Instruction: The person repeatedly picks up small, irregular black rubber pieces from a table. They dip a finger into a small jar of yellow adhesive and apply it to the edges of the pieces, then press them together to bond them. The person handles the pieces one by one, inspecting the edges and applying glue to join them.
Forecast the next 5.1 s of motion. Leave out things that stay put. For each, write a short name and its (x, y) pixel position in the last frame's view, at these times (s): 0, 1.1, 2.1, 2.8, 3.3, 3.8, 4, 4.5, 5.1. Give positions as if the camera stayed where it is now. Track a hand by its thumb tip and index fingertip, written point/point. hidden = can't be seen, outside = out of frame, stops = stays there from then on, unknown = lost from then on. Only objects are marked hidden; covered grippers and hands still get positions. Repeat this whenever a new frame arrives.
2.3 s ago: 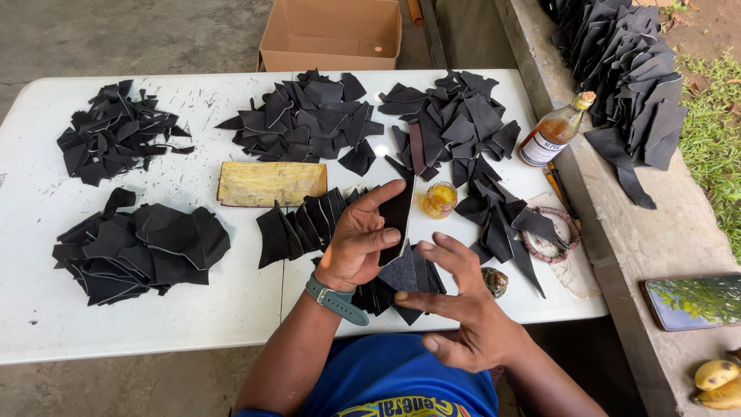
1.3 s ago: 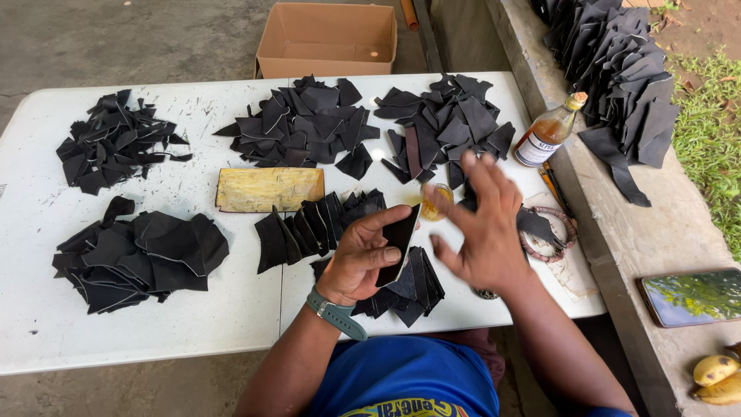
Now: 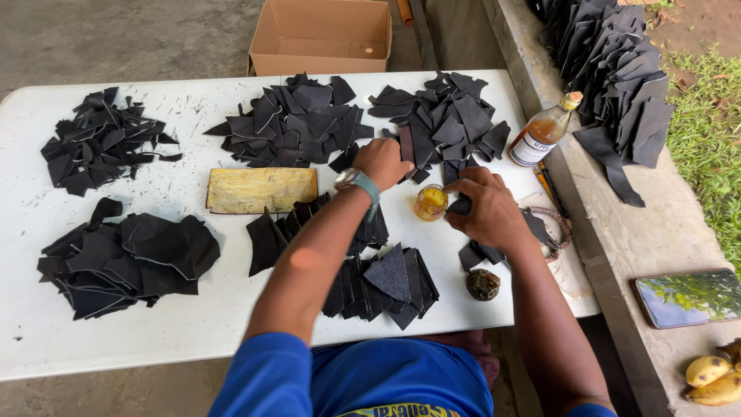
brown triangular rubber piece: (406, 144) (374, 192) (368, 213) (370, 216) (379, 219) (377, 208) (345, 180) (234, 183) (238, 140)
yellowish glue-stained board: (262, 190) (262, 190) (262, 190) (262, 190) (262, 190) (262, 190) (262, 190) (266, 189) (275, 152)
left hand: (412, 168)/(393, 167) (363, 171)/(351, 135) (346, 163)/(376, 183) (348, 171)/(377, 187) (369, 198)/(375, 173) (369, 198)/(373, 181) (334, 171)/(334, 157) (226, 169)/(216, 167) (218, 140)/(197, 110)
right hand: (449, 219)/(447, 189) (431, 231)/(432, 214) (428, 223)/(432, 192) (421, 219)/(434, 189) (432, 230)/(461, 173) (501, 248)/(540, 207) (500, 247)/(536, 208) (327, 185)/(335, 133) (311, 131)/(330, 80)

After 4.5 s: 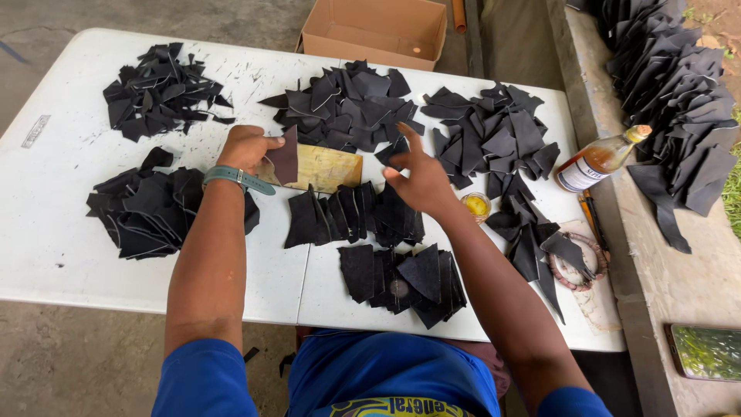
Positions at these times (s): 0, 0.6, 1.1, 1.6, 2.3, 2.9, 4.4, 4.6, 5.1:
brown triangular rubber piece: (285, 156) (306, 114) (457, 122) (503, 131) (477, 114) (451, 208) (458, 246) (459, 250) (452, 248)
yellowish glue-stained board: (315, 168) (341, 133) (475, 136) (519, 144) (544, 139) (576, 220) (616, 232) stops
left hand: (282, 141)/(270, 137) (291, 111)/(276, 78) (466, 89)/(457, 84) (508, 102)/(496, 95) (460, 87)/(458, 79) (439, 184)/(442, 185) (466, 232)/(476, 205) (468, 234)/(477, 205) (466, 228)/(475, 198)
right hand: (386, 175)/(404, 126) (381, 119)/(409, 73) (531, 114)/(576, 61) (580, 121)/(630, 73) (611, 147)/(655, 115) (632, 234)/(670, 220) (550, 269)/(494, 200) (544, 271)/(489, 200) (489, 271)/(489, 212)

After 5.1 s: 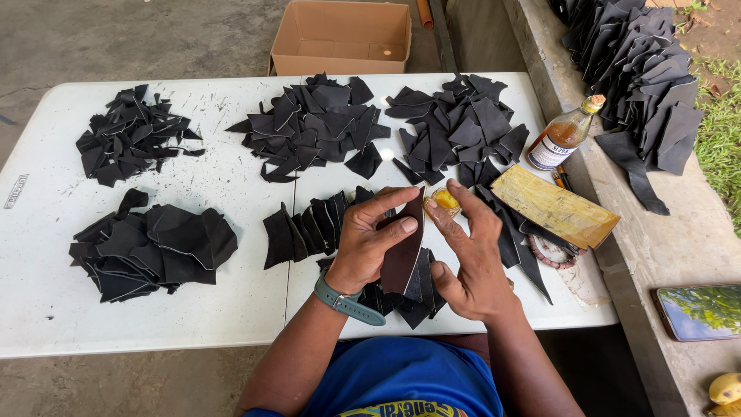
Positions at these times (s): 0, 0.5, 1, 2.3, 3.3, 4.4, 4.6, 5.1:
brown triangular rubber piece: (403, 246) (406, 244) (407, 239) (386, 228) (401, 229) (395, 216) (390, 208) (388, 206)
left hand: (413, 225)/(418, 194) (412, 223)/(413, 202) (414, 226)/(416, 194) (384, 231)/(383, 209) (404, 239)/(404, 207) (395, 235)/(394, 197) (400, 227)/(395, 190) (395, 228)/(392, 200)
right hand: (433, 264)/(430, 206) (484, 278)/(449, 219) (464, 277)/(429, 214) (444, 219)/(448, 201) (444, 269)/(433, 214) (462, 276)/(429, 227) (442, 275)/(420, 221) (462, 284)/(429, 228)

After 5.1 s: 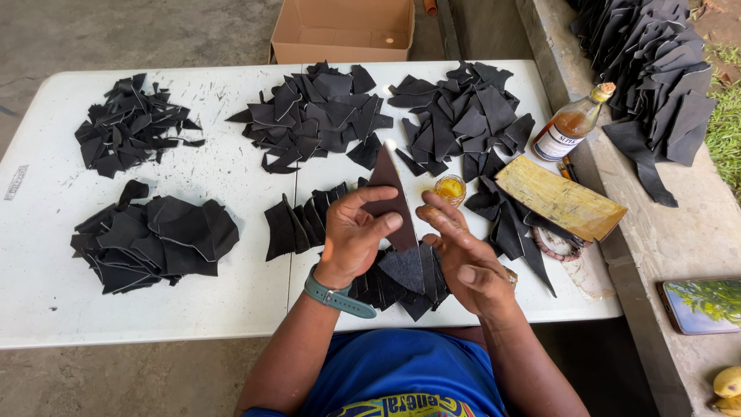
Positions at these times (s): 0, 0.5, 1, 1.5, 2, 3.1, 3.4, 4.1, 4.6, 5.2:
brown triangular rubber piece: (390, 198) (391, 194) (395, 199) (408, 205) (409, 230) (400, 213) (404, 226) (401, 222) (391, 213) (392, 218)
left hand: (397, 220)/(394, 191) (401, 225)/(396, 177) (395, 230)/(397, 182) (398, 243)/(411, 191) (396, 264)/(416, 202) (408, 228)/(411, 200) (410, 243)/(411, 206) (398, 237)/(404, 197) (392, 225)/(395, 186) (392, 232)/(395, 192)
right hand: (464, 278)/(432, 221) (421, 279)/(418, 229) (424, 317)/(408, 278) (424, 286)/(416, 243) (445, 258)/(443, 213) (444, 277)/(420, 227) (460, 275)/(456, 188) (438, 258)/(412, 230) (412, 338)/(385, 322) (421, 288)/(405, 251)

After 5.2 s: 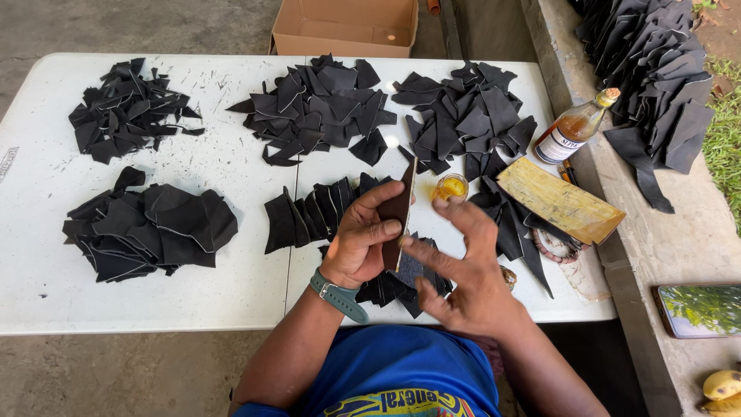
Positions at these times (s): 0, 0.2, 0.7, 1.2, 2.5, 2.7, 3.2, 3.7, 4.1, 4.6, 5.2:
brown triangular rubber piece: (397, 213) (392, 209) (402, 226) (404, 232) (379, 184) (374, 204) (369, 204) hidden hidden hidden hidden
black triangular rubber piece: hidden hidden hidden hidden hidden hidden (436, 125) (438, 151) (406, 179) (398, 183) (396, 187)
left hand: (395, 227)/(399, 187) (391, 221)/(395, 185) (399, 230)/(405, 201) (400, 234)/(408, 205) (370, 194)/(375, 190) (364, 203)/(373, 202) (370, 166)/(367, 149) (428, 176)/(418, 154) (402, 178)/(398, 163) (394, 181)/(392, 175) (391, 185)/(388, 177)
right hand: (423, 284)/(409, 246) (405, 333)/(385, 309) (426, 290)/(409, 244) (438, 273)/(432, 218) (486, 166)/(503, 117) (454, 143)/(431, 97) (452, 123)/(487, 62) (454, 160)/(468, 112) (451, 208)/(450, 187) (448, 209)/(455, 199) (450, 206)/(446, 183)

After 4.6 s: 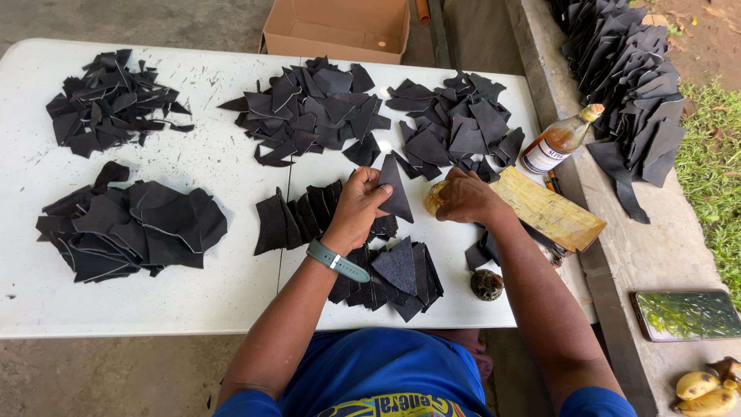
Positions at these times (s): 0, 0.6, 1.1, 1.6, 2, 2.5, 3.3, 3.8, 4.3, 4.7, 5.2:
small jar of yellow adhesive: (437, 199) (438, 193) (438, 194) (440, 190) (439, 187) (449, 189) stops
black triangular rubber piece: (394, 189) (391, 193) (389, 197) (385, 201) (383, 201) (409, 207) (415, 218) (410, 214) (415, 221) (414, 212) (409, 197)
left hand: (390, 187)/(387, 181) (387, 191)/(384, 183) (384, 197)/(383, 191) (381, 200)/(379, 192) (380, 194)/(369, 169) (405, 203)/(409, 180) (409, 215)/(417, 184) (405, 215)/(412, 183) (413, 224)/(421, 189) (410, 224)/(415, 195) (414, 223)/(411, 173)
right hand: (440, 215)/(446, 206) (442, 213)/(438, 190) (445, 211)/(442, 192) (438, 207)/(458, 170) (439, 201)/(462, 156) (459, 256)/(460, 181) (450, 250)/(442, 211) (448, 299)/(437, 269) (437, 264)/(437, 207) (491, 276)/(449, 216) (452, 286)/(442, 234)

